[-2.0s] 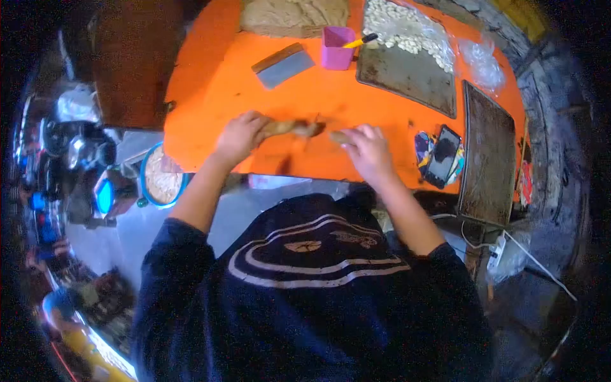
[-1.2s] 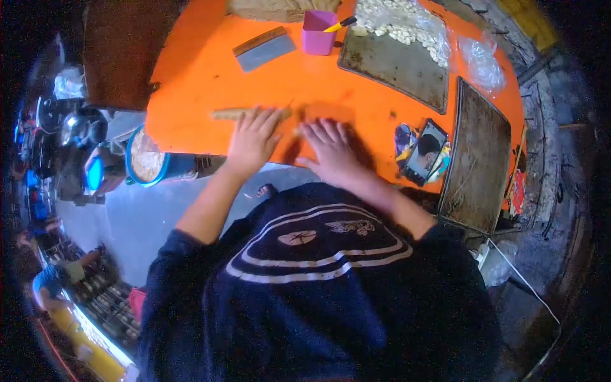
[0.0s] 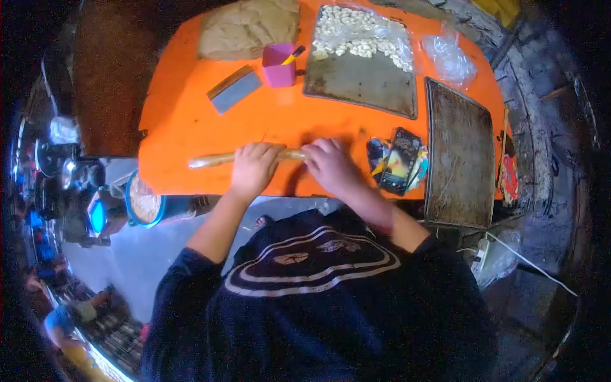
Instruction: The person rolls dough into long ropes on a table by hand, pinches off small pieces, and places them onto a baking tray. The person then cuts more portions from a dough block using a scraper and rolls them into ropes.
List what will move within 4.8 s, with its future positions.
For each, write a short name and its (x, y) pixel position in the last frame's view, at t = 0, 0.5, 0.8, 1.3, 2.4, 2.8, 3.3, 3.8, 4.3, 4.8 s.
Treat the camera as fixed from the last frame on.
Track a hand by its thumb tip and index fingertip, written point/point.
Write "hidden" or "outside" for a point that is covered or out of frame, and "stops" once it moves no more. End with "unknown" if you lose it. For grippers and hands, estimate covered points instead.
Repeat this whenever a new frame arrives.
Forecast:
short tan dough rope: (304, 155) (290, 162) (290, 162) (290, 162) (294, 163) (294, 165) (277, 163) (272, 162) (278, 163) (278, 163)
small white dough piece: hidden hidden hidden (323, 159) (312, 164) (321, 169) (328, 168) (357, 164) (386, 161) (412, 159)
left hand: (277, 163)/(281, 144) (261, 194)/(262, 177) (274, 215)/(274, 201) (290, 197)/(292, 180) (306, 164)/(311, 160) (309, 168)/(314, 165) (319, 165)/(322, 161) (313, 162)/(317, 151) (319, 163)/(324, 155) (312, 183)/(323, 171)
right hand: (309, 163)/(305, 145) (342, 112)/(342, 100) (322, 61)/(321, 53) (327, 162)/(326, 157) (319, 163)/(313, 158) (325, 165)/(320, 158) (329, 171)/(326, 161) (338, 169)/(331, 156) (339, 170)/(335, 157) (414, 167)/(417, 156)

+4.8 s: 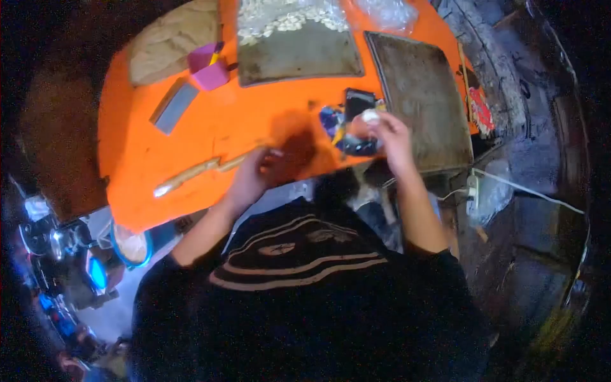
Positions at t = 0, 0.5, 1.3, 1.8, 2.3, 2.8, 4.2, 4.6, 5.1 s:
small white dough piece: (369, 117) (380, 38) hidden hidden (379, 40) stops
small white dough piece: hidden hidden hidden hidden (356, 58) (257, 143) (266, 151) (282, 154) (339, 130)
left hand: (273, 173)/(279, 157) (291, 173)/(293, 163) (275, 213)/(272, 201) (276, 220)/(272, 210) (268, 209)/(266, 196) (246, 185)/(239, 166) (262, 156)/(267, 153) (264, 156)/(262, 151) (267, 157)/(264, 147)
right hand: (374, 124)/(374, 113) (382, 40)/(379, 36) (340, 26)/(336, 20) (351, 24)/(346, 19) (360, 56)/(355, 51) (263, 151)/(261, 145) (273, 154)/(264, 147) (285, 157)/(276, 148) (283, 151)/(275, 143)

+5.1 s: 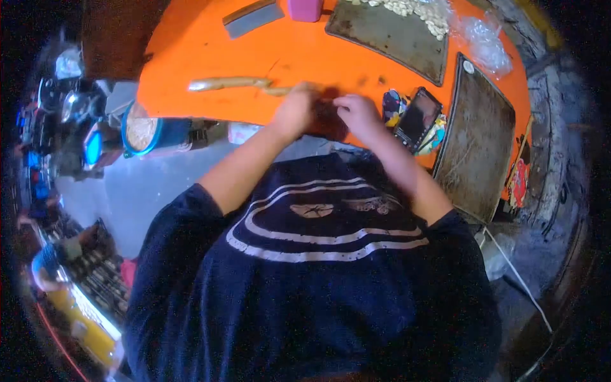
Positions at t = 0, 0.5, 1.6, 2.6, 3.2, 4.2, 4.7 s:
small white dough piece: (398, 118) (454, 132) (478, 75) stops
small white dough piece: hidden hidden hidden (422, 113) (297, 79) (313, 95) (321, 104)
left hand: (319, 103)/(321, 93) (375, 136)/(379, 127) (308, 143)/(309, 133) (258, 131)/(263, 124) (273, 115)/(274, 93) (306, 105)/(312, 101) (313, 104)/(319, 104)
right hand: (336, 107)/(332, 96) (451, 141)/(452, 131) (455, 52)/(455, 48) (418, 120)/(416, 114) (299, 84)/(300, 79) (321, 106)/(317, 94) (327, 112)/(323, 100)

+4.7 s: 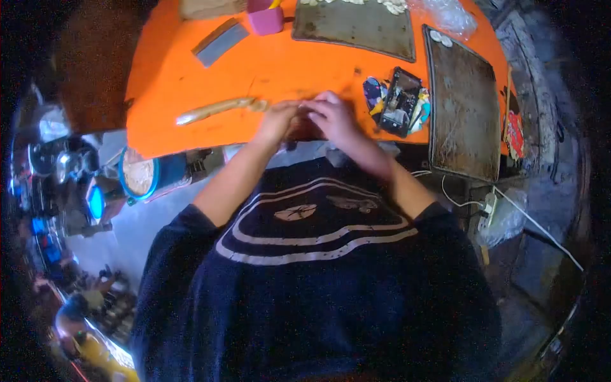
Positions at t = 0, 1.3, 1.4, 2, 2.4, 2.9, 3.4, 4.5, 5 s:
short tan dough rope: (260, 106) (260, 106) (260, 106) (260, 106) (260, 106) (255, 105) (303, 98) stops
small white dough piece: (305, 108) (367, 109) (415, 100) (457, 45) stops
left hand: (298, 110)/(304, 109) (300, 125)/(307, 114) (298, 132)/(303, 122) (302, 154)/(304, 142) (266, 155)/(268, 143) (215, 125)/(216, 118) (237, 144)/(238, 133) (279, 131)/(281, 120) (291, 111)/(295, 100)
right hand: (313, 114)/(306, 103) (369, 114)/(370, 98) (417, 108)/(416, 96) (456, 51)/(455, 46) (473, 53)/(470, 47) (255, 110)/(263, 104) (339, 63)/(340, 49) (313, 89)/(311, 85) (305, 100)/(303, 93)

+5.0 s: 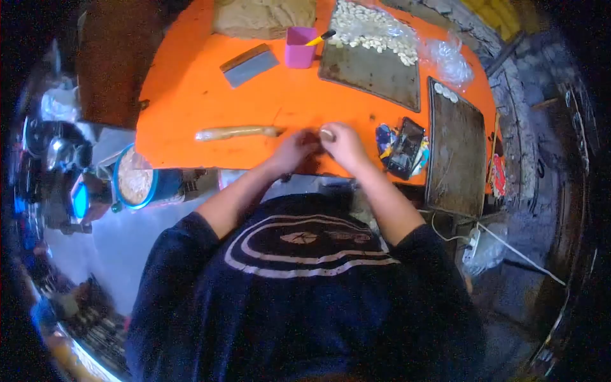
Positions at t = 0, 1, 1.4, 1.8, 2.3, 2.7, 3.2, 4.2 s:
small white dough piece: (327, 133) (334, 145) (340, 151) (370, 150) (407, 149) (463, 118) (461, 104) (461, 104)
left hand: (315, 147)/(317, 137) (331, 148)/(334, 147) (329, 148)/(330, 144) (331, 154)/(332, 143) (330, 172)/(337, 160) (338, 175)/(344, 170) (307, 177)/(312, 167) (210, 144)/(208, 129)
right hand: (326, 138)/(325, 132) (340, 154)/(337, 143) (343, 160)/(338, 150) (342, 156)/(338, 147) (410, 155)/(412, 142) (463, 121)/(465, 114) (470, 110)/(467, 104) (320, 153)/(318, 131)

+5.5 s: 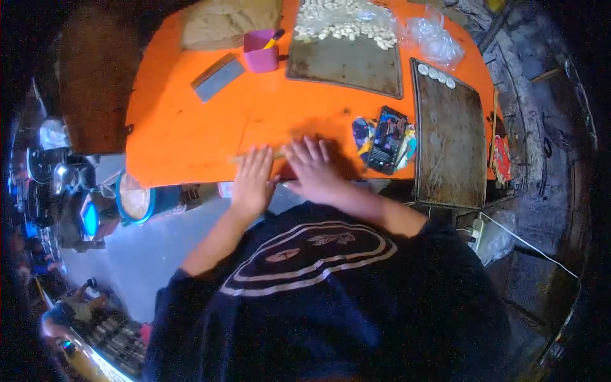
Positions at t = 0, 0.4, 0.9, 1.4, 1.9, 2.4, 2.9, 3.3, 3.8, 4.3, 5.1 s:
long tan dough rope: (280, 153) (265, 126) (285, 141) (267, 156) (267, 153) (285, 145) (252, 122) (253, 120) (253, 126) stops
small white dough piece: hidden hidden hidden hidden hidden hidden hidden hidden hidden (320, 128) (295, 148)
left hand: (278, 177)/(270, 150) (259, 117)/(252, 95) (281, 147)/(274, 124) (259, 174)/(256, 149) (249, 168)/(253, 144) (276, 158)/(274, 138) (243, 123)/(245, 109) (244, 148)/(248, 134) (266, 171)/(264, 161) (263, 173)/(265, 162) (291, 159)/(293, 146)
right hand: (283, 184)/(285, 147) (259, 126)/(267, 96) (296, 148)/(294, 121) (279, 179)/(272, 152) (276, 176)/(271, 150) (301, 160)/(300, 136) (292, 161)/(293, 148) (296, 150)/(294, 139) (340, 35)/(338, 32) (324, 126)/(319, 120) (299, 147)/(297, 142)

